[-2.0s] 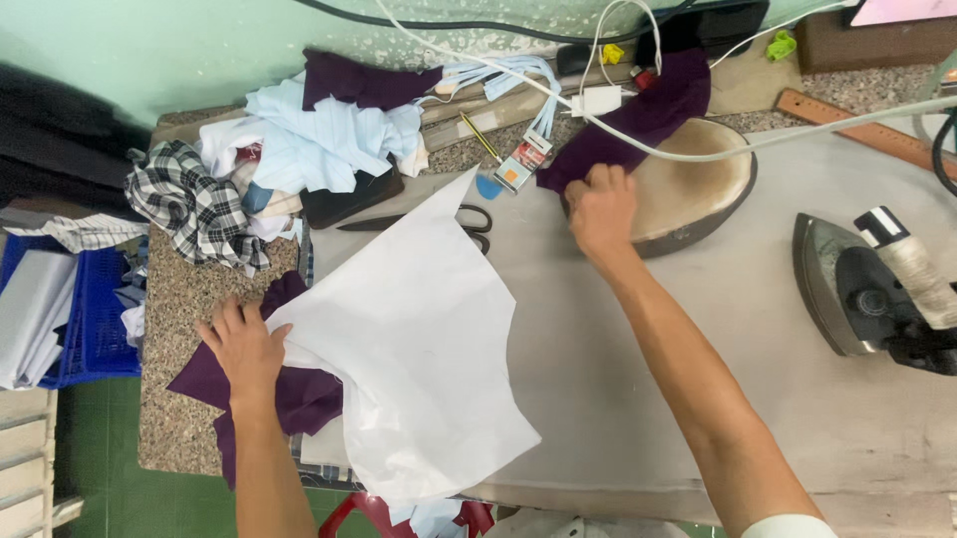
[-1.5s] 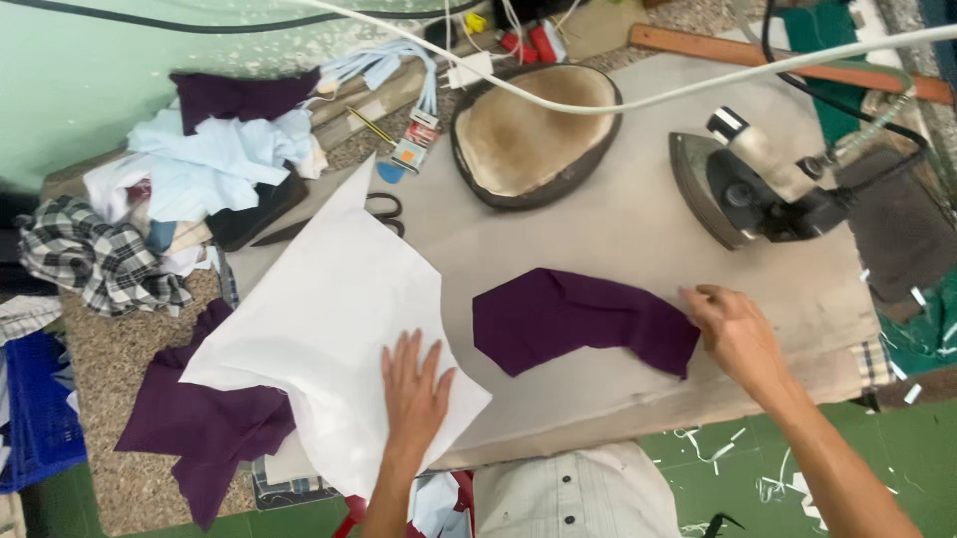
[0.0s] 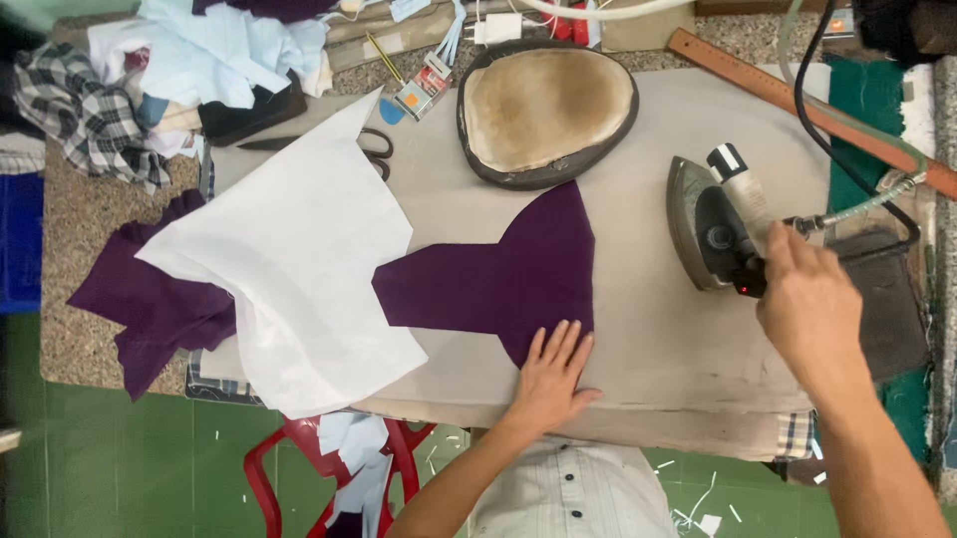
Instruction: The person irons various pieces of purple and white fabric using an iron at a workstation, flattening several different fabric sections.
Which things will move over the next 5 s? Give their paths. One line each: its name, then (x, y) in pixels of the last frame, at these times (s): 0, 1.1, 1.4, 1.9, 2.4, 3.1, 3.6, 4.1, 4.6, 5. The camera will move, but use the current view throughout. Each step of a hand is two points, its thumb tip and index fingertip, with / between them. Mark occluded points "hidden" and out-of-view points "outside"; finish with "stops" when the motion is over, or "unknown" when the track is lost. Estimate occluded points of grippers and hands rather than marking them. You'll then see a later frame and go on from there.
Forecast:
purple fabric piece with a flared end: (505, 287) (518, 314) (518, 314) (526, 302) (538, 304) (534, 314) (538, 313) (538, 313) (535, 304) (531, 310)
steam iron: (724, 232) (434, 320) (442, 317) (580, 276) (589, 271) (645, 370) (737, 260) (742, 248) stops
left hand: (601, 394)/(591, 338) (318, 363)/(269, 335) (385, 341)/(350, 298) (497, 294)/(468, 252) (495, 292)/(468, 252) (491, 295)/(467, 257) (474, 298)/(450, 261) (350, 324)/(310, 303) (454, 289)/(446, 264) (447, 278)/(449, 255)
right hand: (776, 264)/(775, 222) (390, 301)/(424, 299) (401, 305)/(432, 306) (560, 256)/(592, 258) (570, 254)/(599, 256) (630, 359)/(662, 376) (752, 209)/(785, 215) (715, 333)/(746, 301) (736, 525)/(741, 511) (593, 230)/(602, 202)

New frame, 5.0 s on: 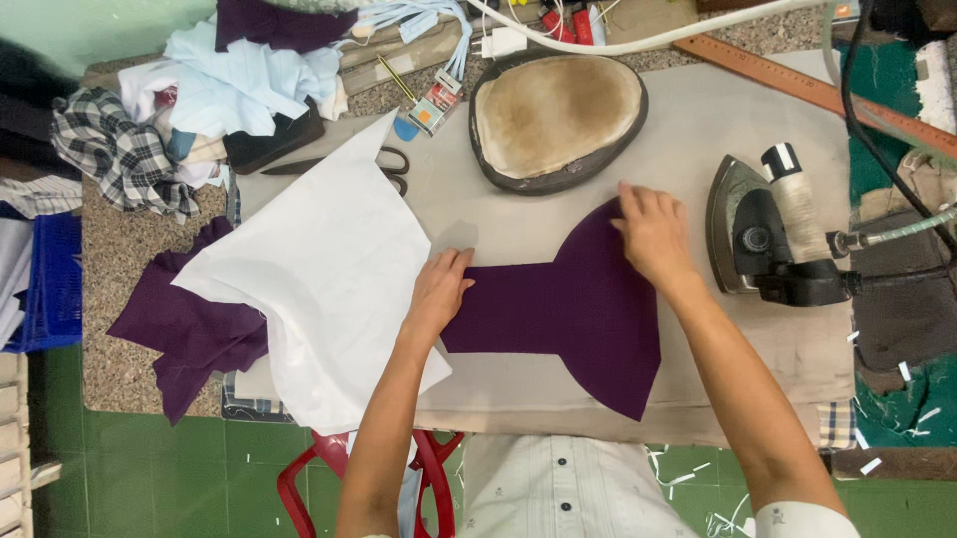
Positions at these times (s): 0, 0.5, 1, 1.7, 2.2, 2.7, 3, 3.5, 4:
purple fabric piece with a flared end: (559, 306) (566, 332) (567, 337) (559, 337) (537, 341) (518, 342) (521, 343) (545, 342) (559, 340)
left hand: (472, 281)/(472, 258) (457, 325)/(459, 318) (450, 356)/(461, 342) (416, 362)/(404, 340) (478, 339)/(462, 318) (428, 355)/(439, 342) (432, 358)/(442, 346) (491, 361)/(495, 347) (490, 352)/(487, 337)
right hand: (617, 222)/(623, 194) (650, 338)/(653, 334) (653, 404)/(646, 397) (612, 379)/(612, 362) (589, 352)/(591, 332) (580, 345)/(563, 335) (586, 344)/(571, 336) (652, 369)/(633, 355) (643, 408)/(630, 393)

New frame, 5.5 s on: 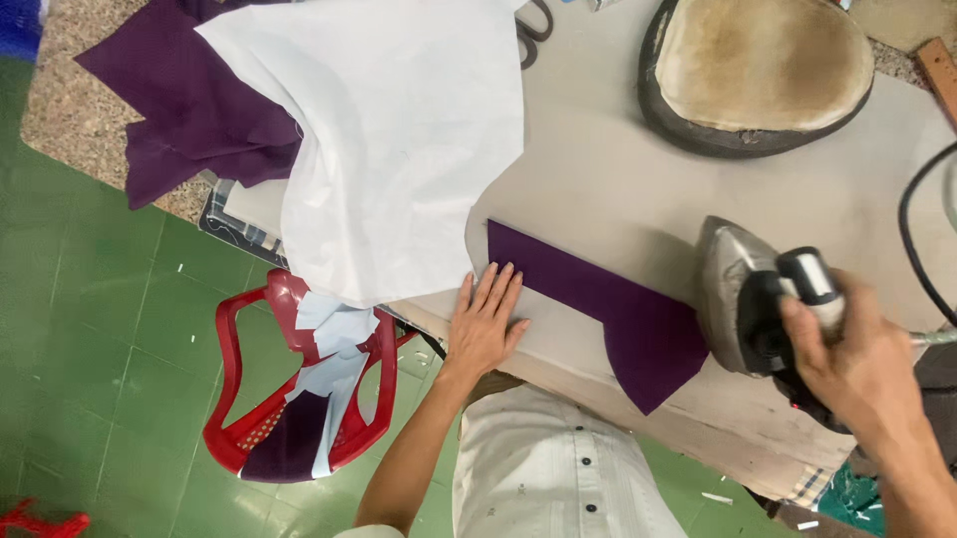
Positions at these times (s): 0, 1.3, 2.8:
steam iron: (770, 317) (594, 275) (679, 353)
left hand: (529, 317)/(520, 273) (524, 318)/(528, 264) (569, 309)/(589, 253)
right hand: (791, 306)/(827, 273) (573, 264)/(604, 255) (683, 317)/(703, 333)

